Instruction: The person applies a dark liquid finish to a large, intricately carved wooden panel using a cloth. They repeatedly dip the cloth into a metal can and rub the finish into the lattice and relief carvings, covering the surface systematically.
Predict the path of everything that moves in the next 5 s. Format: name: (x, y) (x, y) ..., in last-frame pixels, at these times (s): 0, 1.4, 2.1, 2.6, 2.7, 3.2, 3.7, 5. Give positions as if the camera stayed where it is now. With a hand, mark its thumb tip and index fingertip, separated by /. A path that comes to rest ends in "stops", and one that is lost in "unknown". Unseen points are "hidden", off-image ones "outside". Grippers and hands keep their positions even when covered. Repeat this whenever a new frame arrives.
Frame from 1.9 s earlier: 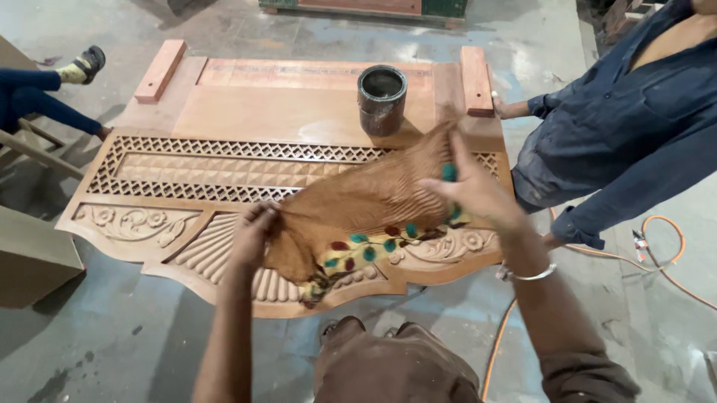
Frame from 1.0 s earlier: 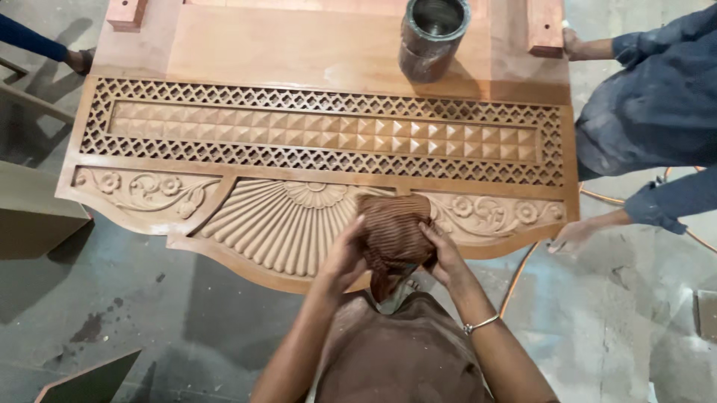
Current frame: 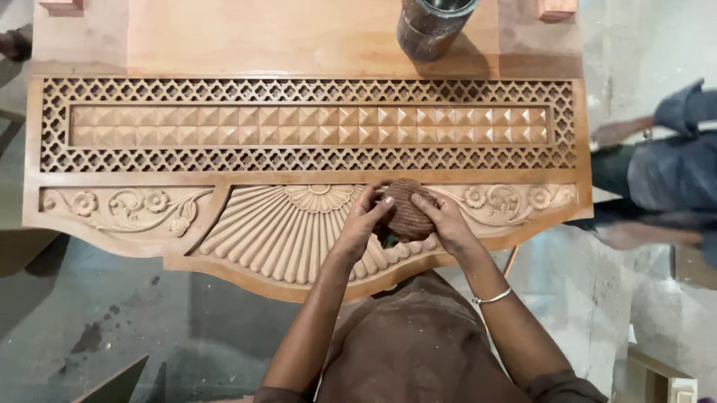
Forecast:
brown patterned cloth: (406, 209) (433, 122) (434, 3) outside outside outside hidden (469, 212)
left hand: (390, 201)/(388, 183) (421, 135)/(409, 136) (402, 136)/(404, 134) (392, 147)/(395, 145) (396, 147)/(399, 144) (397, 164)/(400, 163) (401, 170)/(404, 170) (409, 213)/(418, 212)
right hand: (418, 198)/(407, 193) (452, 112)/(434, 115) outside outside outside outside outside (485, 188)/(458, 182)

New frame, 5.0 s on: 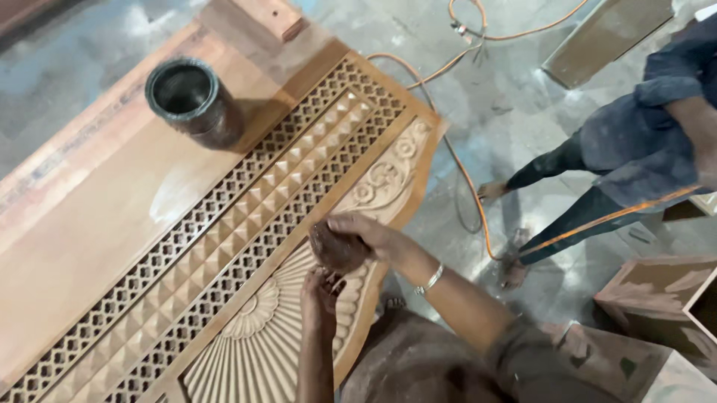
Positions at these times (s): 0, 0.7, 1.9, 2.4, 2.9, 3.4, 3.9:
brown patterned cloth: (337, 246) (359, 264) (192, 220) (193, 220) (199, 229) (175, 241) (183, 240)
left hand: (317, 269)/(326, 260) (330, 255)/(350, 247) (166, 292)/(150, 279) (177, 289)/(164, 273) (173, 285)/(161, 269) (144, 290)/(131, 278) (126, 277)/(105, 261)
right hand: (330, 222)/(313, 232) (363, 262)/(340, 246) (197, 226)/(190, 215) (202, 227)/(188, 220) (208, 230)/(195, 230) (176, 248)/(170, 244) (189, 245)/(184, 242)

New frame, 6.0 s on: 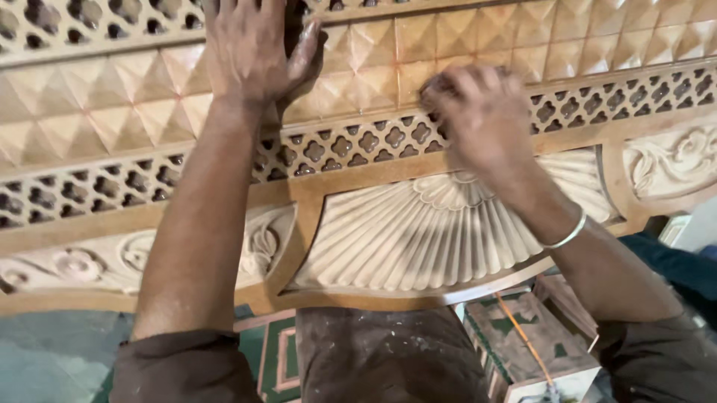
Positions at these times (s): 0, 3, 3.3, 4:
brown patterned cloth: (439, 90) hidden hidden (297, 103)
right hand: (452, 114)/(435, 100) (339, 143)/(328, 108) (330, 162)/(321, 136) (306, 129)/(303, 107)

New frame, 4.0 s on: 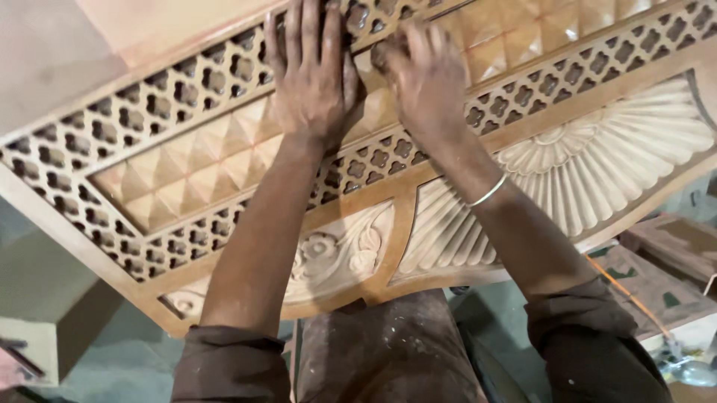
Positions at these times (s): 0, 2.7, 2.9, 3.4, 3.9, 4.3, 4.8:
brown patterned cloth: (384, 54) (393, 77) (376, 37) (296, 83) (361, 89) (356, 81) (282, 119)
right hand: (394, 79)/(390, 57) (383, 76)/(371, 59) (381, 57)/(380, 43) (321, 79)/(314, 62) (366, 103)/(353, 81) (377, 96)/(355, 78) (297, 133)/(288, 122)

